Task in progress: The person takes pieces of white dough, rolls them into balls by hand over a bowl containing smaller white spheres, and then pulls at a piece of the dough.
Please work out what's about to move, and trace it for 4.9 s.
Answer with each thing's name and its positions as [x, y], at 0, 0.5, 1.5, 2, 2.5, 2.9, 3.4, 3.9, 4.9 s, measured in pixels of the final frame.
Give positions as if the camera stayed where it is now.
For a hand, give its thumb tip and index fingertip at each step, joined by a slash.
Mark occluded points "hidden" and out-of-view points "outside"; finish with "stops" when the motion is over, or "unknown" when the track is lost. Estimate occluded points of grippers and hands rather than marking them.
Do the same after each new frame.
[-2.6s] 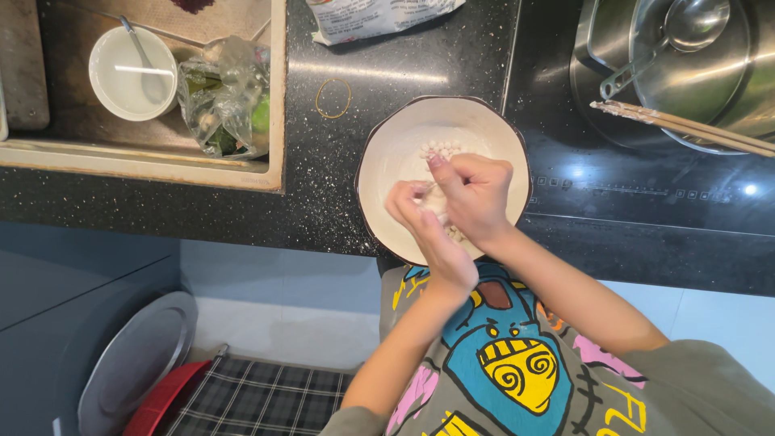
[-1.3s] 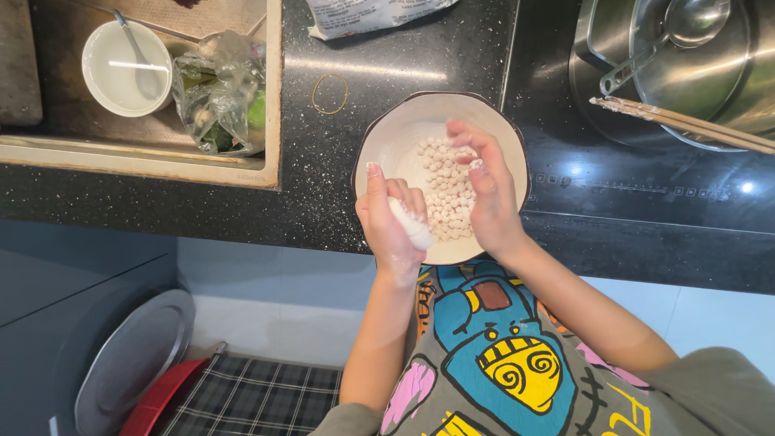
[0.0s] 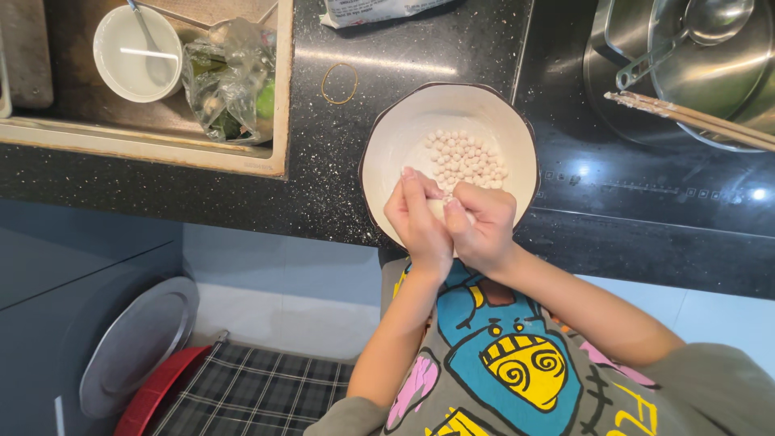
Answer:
lump of white dough: [438, 210] [457, 224] [473, 201] [454, 189] [444, 220] [463, 229] [470, 208] [472, 207] [478, 200]
left hand: [405, 169]/[431, 193] [422, 161]/[438, 209] [491, 230]/[463, 203] [463, 230]/[400, 186] [386, 178]/[412, 209] [418, 187]/[445, 190] [428, 197]/[420, 201] [467, 229]/[447, 238] [437, 213]/[434, 212]
right hand: [449, 201]/[464, 219] [463, 144]/[462, 144] [508, 138]/[489, 177] [474, 168]/[476, 180] [489, 178]/[461, 212] [476, 164]/[443, 150] [490, 168]/[478, 200] [496, 162]/[476, 189] [507, 157]/[483, 175]

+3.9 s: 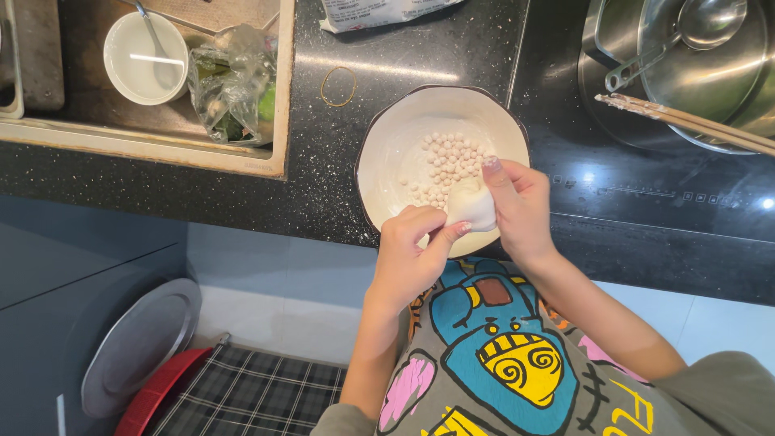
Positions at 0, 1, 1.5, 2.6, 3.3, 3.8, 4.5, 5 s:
lump of white dough: [471, 206] [476, 199] [473, 199] [481, 199] [482, 200] [481, 199] [486, 196] [472, 201]
left hand: [466, 227]/[446, 237] [436, 211]/[432, 210] [429, 218]/[428, 211] [423, 217]/[419, 216] [401, 204]/[404, 201] [418, 207]/[413, 201] [458, 219]/[456, 208] [451, 224]/[439, 219]
right hand: [494, 162]/[476, 189] [504, 156]/[482, 175] [499, 163]/[481, 181] [509, 161]/[503, 191] [511, 165]/[508, 197] [511, 165]/[508, 196] [514, 162]/[512, 193] [495, 172]/[499, 203]

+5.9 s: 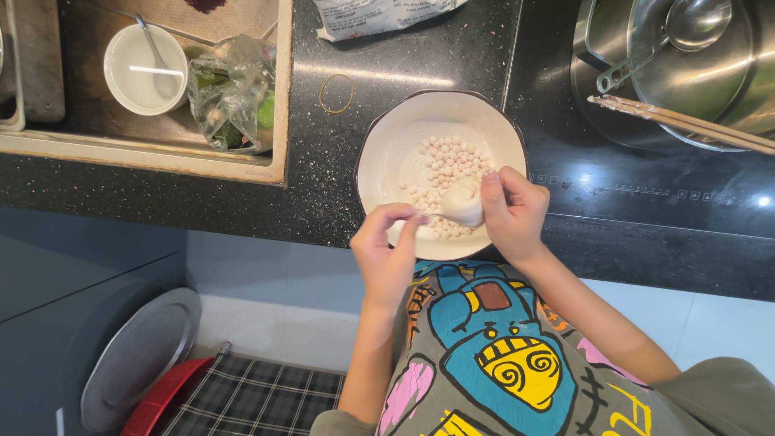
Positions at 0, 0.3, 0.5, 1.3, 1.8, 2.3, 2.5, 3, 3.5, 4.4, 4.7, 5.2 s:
lump of white dough: [463, 202] [462, 202] [464, 202] [463, 201] [462, 202] [459, 203] [459, 204] [472, 205] [471, 206] [473, 206] [486, 199] [485, 200]
left hand: [418, 211]/[417, 209] [369, 207]/[388, 217] [411, 216]/[407, 208] [377, 211]/[346, 187] [393, 212]/[394, 228] [408, 214]/[409, 210] [437, 234]/[424, 208] [435, 214]/[432, 210] [432, 214]/[429, 207] [401, 203]/[393, 196] [378, 205]/[371, 190] [394, 211]/[357, 171]
right hand: [488, 172]/[496, 202] [486, 174]/[494, 203] [488, 175]/[497, 204] [486, 175]/[493, 203] [484, 177]/[490, 203] [480, 176]/[487, 201] [479, 176]/[488, 203] [504, 177]/[500, 202] [504, 178]/[505, 206] [507, 176]/[508, 206] [519, 170]/[514, 199] [517, 172]/[511, 200]

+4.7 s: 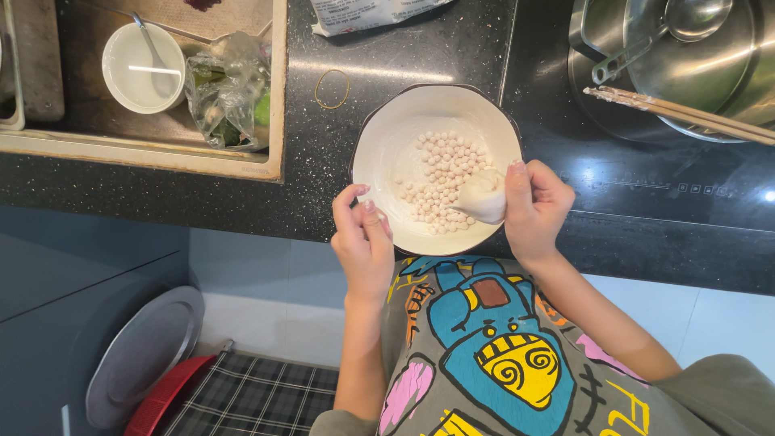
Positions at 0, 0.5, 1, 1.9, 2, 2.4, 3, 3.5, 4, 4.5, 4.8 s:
lump of white dough: [482, 196] [481, 197] [480, 199] [480, 213] [469, 222] [442, 241] [417, 272] [415, 295] [428, 337] [295, 397] [244, 404]
left hand: [373, 203]/[367, 188] [389, 209]/[352, 169] [406, 212]/[381, 171] [425, 221]/[389, 183] [453, 231]/[433, 190] [438, 236]/[430, 223] [382, 273]/[396, 249] [416, 330]/[397, 280] [411, 361]/[404, 341] [273, 400]/[273, 398] outside/[236, 422]
right hand: [515, 166]/[510, 196] [513, 168]/[507, 197] [511, 169]/[510, 199] [504, 185]/[494, 204] [492, 197]/[487, 213] [521, 204]/[477, 167] [431, 302]/[424, 250] [426, 313]/[415, 278] [459, 330]/[459, 320] [491, 241]/[498, 228] [432, 246]/[427, 221]

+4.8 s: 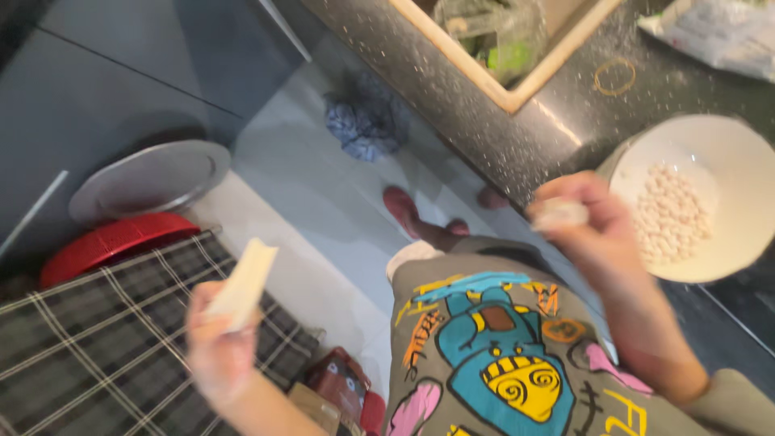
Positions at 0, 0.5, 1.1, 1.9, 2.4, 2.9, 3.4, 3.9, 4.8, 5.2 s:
lump of white dough: [242, 288] [404, 234] [417, 187] [405, 174] [472, 215] [522, 205] [579, 201] [584, 199] [546, 180] [543, 171]
left hand: [219, 324]/[223, 302] [378, 245]/[385, 232] [391, 217]/[410, 169] [392, 155]/[393, 142] [439, 154]/[457, 201] [489, 169]/[527, 184] [566, 196]/[575, 179] [573, 201]/[577, 178] [541, 172]/[547, 157] [533, 167]/[535, 150]
right hand: [549, 232]/[555, 210] [431, 247]/[426, 215] [433, 192]/[430, 161] [559, 196]/[496, 156] [519, 228]/[518, 205] [537, 251]/[555, 192] [607, 217]/[600, 211] [619, 210]/[645, 196] [621, 198]/[634, 183] [617, 195]/[607, 189]

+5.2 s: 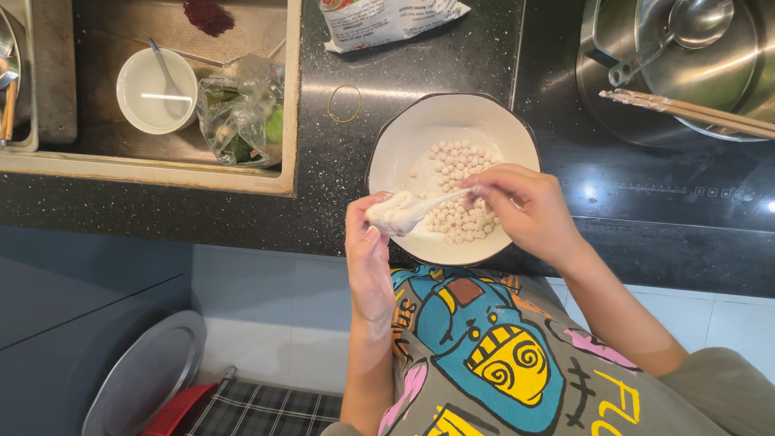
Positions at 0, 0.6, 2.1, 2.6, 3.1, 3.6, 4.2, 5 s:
lump of white dough: [398, 213] [398, 214] [352, 208] [371, 210] [356, 210] [353, 211] [317, 208] [432, 229]
left hand: [373, 232]/[381, 197] [371, 233]/[381, 199] [320, 238]/[334, 195] [342, 236]/[356, 194] [325, 237]/[337, 195] [322, 236]/[335, 197] [291, 254]/[299, 196] [389, 244]/[426, 211]
right hand: [479, 188]/[471, 184] [482, 184]/[470, 181] [503, 175]/[500, 174] [488, 179]/[481, 151] [488, 186]/[489, 186] [503, 170]/[488, 182] [495, 182]/[501, 155] [473, 169]/[473, 143]

